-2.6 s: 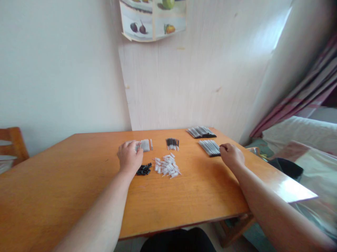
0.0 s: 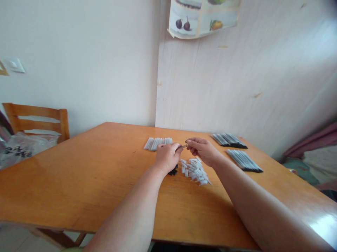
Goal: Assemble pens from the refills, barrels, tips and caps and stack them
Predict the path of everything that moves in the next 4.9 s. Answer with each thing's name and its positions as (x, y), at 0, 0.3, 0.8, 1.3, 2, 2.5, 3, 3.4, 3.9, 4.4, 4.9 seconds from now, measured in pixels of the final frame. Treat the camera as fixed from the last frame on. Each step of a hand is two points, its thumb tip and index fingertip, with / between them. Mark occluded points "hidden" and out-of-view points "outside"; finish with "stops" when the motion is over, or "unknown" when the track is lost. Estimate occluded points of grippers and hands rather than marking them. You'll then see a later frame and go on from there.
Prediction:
translucent pen barrel: (178, 148) (177, 145) (176, 145) (176, 145) (173, 143) (172, 143) (172, 143) (174, 146) (177, 148) (172, 143) (172, 143)
thin black ink refill: hidden hidden (203, 149) (203, 149) (199, 139) (193, 139) (192, 142) (191, 145) (189, 146) hidden hidden
left hand: (182, 149)/(183, 150) (179, 147)/(179, 147) (178, 148)/(178, 148) (178, 148)/(178, 148) (174, 146)/(175, 144) (171, 146)/(173, 143) (171, 146)/(172, 144) (172, 150)/(177, 147) (176, 151)/(181, 149) (173, 146)/(175, 143) (172, 145)/(174, 142)
right hand: (189, 142)/(188, 145) (209, 145)/(209, 148) (204, 153)/(207, 157) (206, 154)/(208, 157) (203, 144)/(205, 146) (207, 141)/(209, 142) (206, 143)/(207, 142) (206, 142)/(208, 143) (202, 140)/(205, 143) (189, 155)/(189, 155) (182, 174)/(177, 175)

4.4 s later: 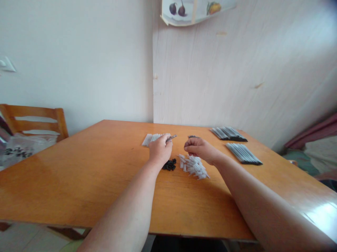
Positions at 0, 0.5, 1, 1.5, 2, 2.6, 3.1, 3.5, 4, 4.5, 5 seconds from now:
translucent pen barrel: (170, 139) (169, 139) (170, 138) (173, 141) (175, 143) (175, 143) (175, 144) (175, 144) (176, 143) (174, 135) (170, 140)
small black pen tip: hidden hidden (176, 163) (185, 141) (183, 142) (183, 143) (183, 142) (182, 143) (184, 141) (173, 126) (170, 129)
left hand: (170, 142)/(172, 138) (169, 141)/(171, 137) (170, 141)/(172, 138) (172, 144)/(176, 142) (173, 145)/(177, 143) (175, 146)/(179, 145) (175, 145)/(179, 145) (175, 146)/(179, 145) (177, 145)/(181, 144) (180, 139)/(182, 137) (167, 130)/(165, 133)
right hand: (186, 150)/(186, 150) (180, 169)/(174, 171) (180, 167)/(179, 167) (186, 143)/(186, 141) (185, 143)/(185, 142) (185, 144)/(185, 144) (184, 145)/(184, 143) (183, 144)/(184, 145) (186, 136)/(186, 148) (175, 148)/(175, 150) (175, 153)/(177, 155)

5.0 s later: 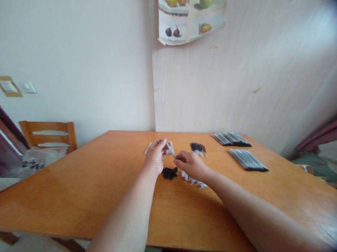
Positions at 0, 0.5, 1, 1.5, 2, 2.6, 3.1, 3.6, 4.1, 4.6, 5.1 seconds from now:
small black pen tip: (170, 138) (168, 140) (165, 143) (165, 142) (165, 142) (164, 141) (163, 140) (164, 140) (166, 141) (167, 138) (160, 138)
right hand: (176, 162)/(178, 164) (177, 162)/(179, 167) (177, 162)/(179, 166) (176, 161)/(175, 164) (176, 154)/(176, 161) (175, 156)/(178, 158) (179, 154)/(178, 161) (177, 155)/(180, 160) (180, 154)/(179, 161) (181, 152)/(181, 158) (188, 148)/(189, 152)

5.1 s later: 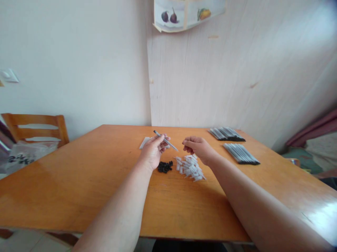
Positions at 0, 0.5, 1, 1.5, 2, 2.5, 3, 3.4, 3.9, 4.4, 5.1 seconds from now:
translucent pen barrel: (166, 141) (165, 141) (163, 140) (163, 140) (164, 141) (165, 140) (165, 141) (165, 139) (170, 141) (176, 147) (193, 133)
small black pen tip: (155, 132) (154, 132) (151, 132) (150, 132) (152, 133) (152, 134) (153, 134) (153, 130) (174, 134) hidden hidden
translucent pen cap: hidden (194, 154) (190, 147) (178, 150) (178, 148) (178, 148) (178, 149) (176, 147) hidden hidden (183, 127)
left hand: (164, 136)/(165, 137) (164, 136)/(164, 137) (161, 135)/(161, 136) (160, 135)/(160, 136) (164, 136)/(163, 138) (166, 137)/(166, 140) (167, 137)/(166, 140) (167, 137)/(166, 137) (173, 143)/(174, 140) (172, 146)/(174, 145) (165, 145)/(166, 136)
right hand: (183, 143)/(184, 146) (196, 155)/(197, 156) (189, 149)/(192, 151) (177, 151)/(179, 153) (176, 150)/(179, 152) (178, 150)/(180, 152) (178, 150)/(180, 152) (176, 150)/(178, 151) (182, 138)/(183, 141) (182, 148)/(184, 151) (200, 138)/(201, 140)

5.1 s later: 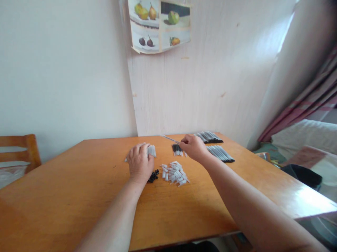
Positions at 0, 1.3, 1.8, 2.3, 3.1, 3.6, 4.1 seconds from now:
translucent pen barrel: (175, 141) (226, 151) stops
left hand: (149, 155)/(150, 146) (151, 154)/(151, 148) (152, 155)/(151, 149) (150, 154)/(150, 149) (149, 158)/(150, 153) (146, 162)/(147, 158) (128, 181)/(128, 175)
right hand: (182, 144)/(183, 146) (233, 155)/(233, 158) (232, 158)/(232, 160) (239, 156)/(237, 160) (235, 155)/(232, 161) (237, 154)/(233, 160) (235, 151)/(230, 156)

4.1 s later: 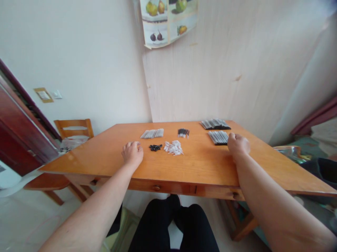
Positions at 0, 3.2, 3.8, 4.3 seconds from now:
right hand: (232, 134)/(229, 140) (207, 135)/(208, 143) stops

